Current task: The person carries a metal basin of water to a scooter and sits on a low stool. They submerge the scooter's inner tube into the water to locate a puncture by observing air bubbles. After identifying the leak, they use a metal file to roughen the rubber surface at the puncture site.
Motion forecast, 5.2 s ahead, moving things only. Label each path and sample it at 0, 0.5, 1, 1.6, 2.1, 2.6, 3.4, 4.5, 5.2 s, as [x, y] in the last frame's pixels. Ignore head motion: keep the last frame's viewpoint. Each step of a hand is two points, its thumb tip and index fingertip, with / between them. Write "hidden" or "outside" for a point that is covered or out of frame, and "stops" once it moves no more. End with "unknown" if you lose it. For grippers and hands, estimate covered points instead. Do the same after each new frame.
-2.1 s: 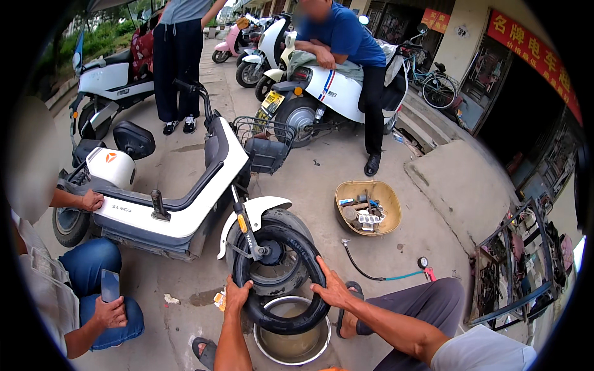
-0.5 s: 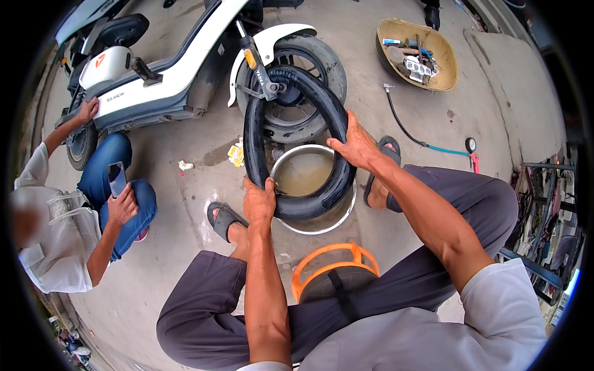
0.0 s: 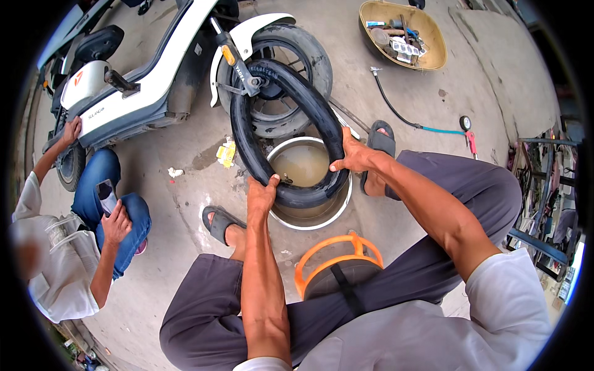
left hand: [277, 175]/[260, 177] [284, 186]/[258, 180] [282, 188]/[255, 179] [284, 185]/[259, 181] [284, 184]/[260, 180] [283, 183]/[259, 178] [283, 184]/[258, 176] [283, 185]/[254, 174] [297, 198]/[305, 177]
right hand: [331, 166]/[340, 133] [333, 173]/[336, 140] stops

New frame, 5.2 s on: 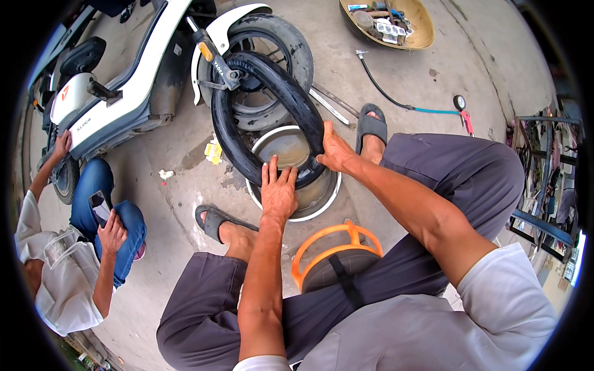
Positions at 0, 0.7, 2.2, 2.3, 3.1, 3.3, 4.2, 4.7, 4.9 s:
black rubber inner tube: [268, 121] [267, 121] [271, 115] [271, 113] [259, 59] [245, 69] [248, 82] [251, 80] [256, 82]
left hand: [289, 191]/[295, 168] [293, 181]/[295, 168] [289, 180]/[290, 160] [288, 181]/[287, 154] [263, 137]/[247, 110] [244, 130]/[228, 100] [251, 146]/[239, 108] [262, 109]/[243, 104] [212, 122]/[210, 116]
right hand: [318, 156]/[324, 130] [318, 158]/[325, 130] [317, 145]/[333, 110] [314, 136]/[332, 101] [210, 125]/[196, 100] [222, 69]/[208, 46] [295, 105]/[260, 79] [296, 107]/[267, 75] [293, 109]/[266, 79]

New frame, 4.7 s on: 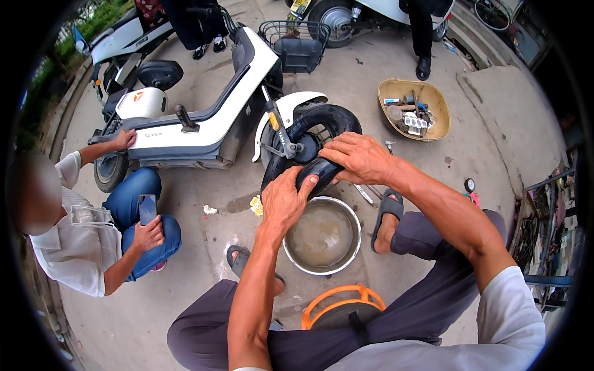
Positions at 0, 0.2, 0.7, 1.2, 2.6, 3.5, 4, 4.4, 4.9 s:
black rubber inner tube: [311, 154] [314, 156] [314, 159] [298, 160] [282, 165] [302, 152] [305, 143] [316, 139] [312, 141]
round metal basin: [321, 236] [321, 236] [321, 236] [315, 241] [202, 318] [193, 305] stops
low orange stool: [343, 310] [343, 310] [343, 310] [343, 310] [343, 310] [352, 309] [352, 308] [365, 284] [353, 275]
left hand: [316, 177]/[300, 170] [276, 177]/[272, 172] [312, 263]/[309, 269] [313, 270]/[312, 269] [232, 320]/[230, 314] [359, 296]/[344, 305] [381, 306]/[376, 309] [400, 274]/[395, 276] [320, 207]/[290, 192]
right hand: [338, 180]/[324, 153] [335, 181]/[322, 156] [339, 177]/[327, 149] [342, 175]/[322, 145] [315, 171]/[294, 145] [337, 169]/[316, 143] [343, 160]/[322, 136] [357, 151]/[338, 127] [333, 154]/[318, 134]

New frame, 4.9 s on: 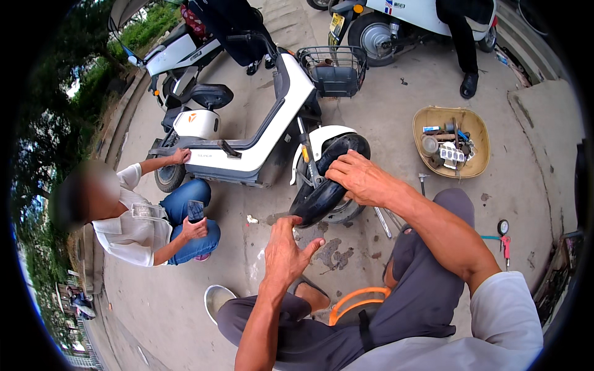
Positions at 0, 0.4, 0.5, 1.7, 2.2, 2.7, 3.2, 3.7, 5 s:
black rubber inner tube: [328, 182] [341, 180] [346, 180] [334, 174] [340, 171] [344, 168] [343, 169] [347, 165] [342, 167]
tan tool basket: [451, 142] [451, 142] [451, 142] [456, 156] [454, 179] stops
rusty metal file: hidden [459, 127] [459, 127] [459, 127] [459, 127] [459, 127] [459, 127] hidden [372, 73]
left hand: [322, 241]/[301, 224] [330, 232]/[318, 208] [333, 233]/[322, 209] [326, 216]/[312, 209] [332, 214]/[322, 198] [339, 210]/[328, 193] [332, 211]/[324, 197] [339, 208]/[328, 192] [341, 207]/[331, 188]
right hand: [347, 194]/[332, 176] [346, 197]/[341, 191] [353, 201]/[347, 189] [460, 203]/[460, 202] [451, 165]/[449, 169] [459, 168]/[459, 174] [454, 170]/[452, 173] [468, 195]/[469, 191] [357, 109]/[360, 105]

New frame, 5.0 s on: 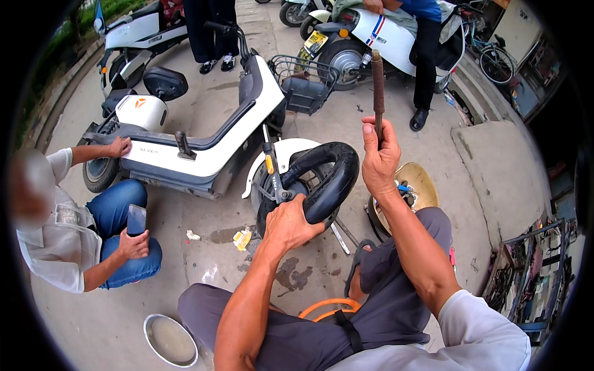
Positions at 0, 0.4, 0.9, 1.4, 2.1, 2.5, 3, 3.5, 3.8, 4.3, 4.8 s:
rusty metal file: [379, 95] [342, 184] [321, 202] [336, 221] [320, 208] [321, 193] [334, 222] [326, 211] [331, 223] [322, 212] [309, 193]
right hand: [363, 125]/[362, 122] [360, 218]/[356, 204] [351, 244]/[343, 220] [356, 255]/[349, 232] [347, 248]/[340, 223] [348, 235]/[342, 210] [353, 256]/[346, 233] [349, 250]/[344, 226] [352, 255]/[345, 232] [347, 249]/[341, 225] [341, 231]/[331, 206]

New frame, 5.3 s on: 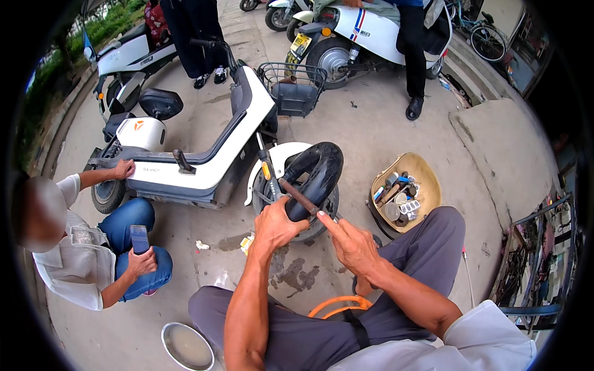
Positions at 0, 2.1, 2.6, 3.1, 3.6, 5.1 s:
rusty metal file: [304, 201] [314, 213] [324, 216] [312, 205] [305, 200] [320, 213]
right hand: [338, 235]/[323, 214] [343, 248]/[329, 225] [350, 250]/[338, 225] [342, 240]/[328, 216] [336, 239]/[321, 213] [344, 246]/[334, 223]

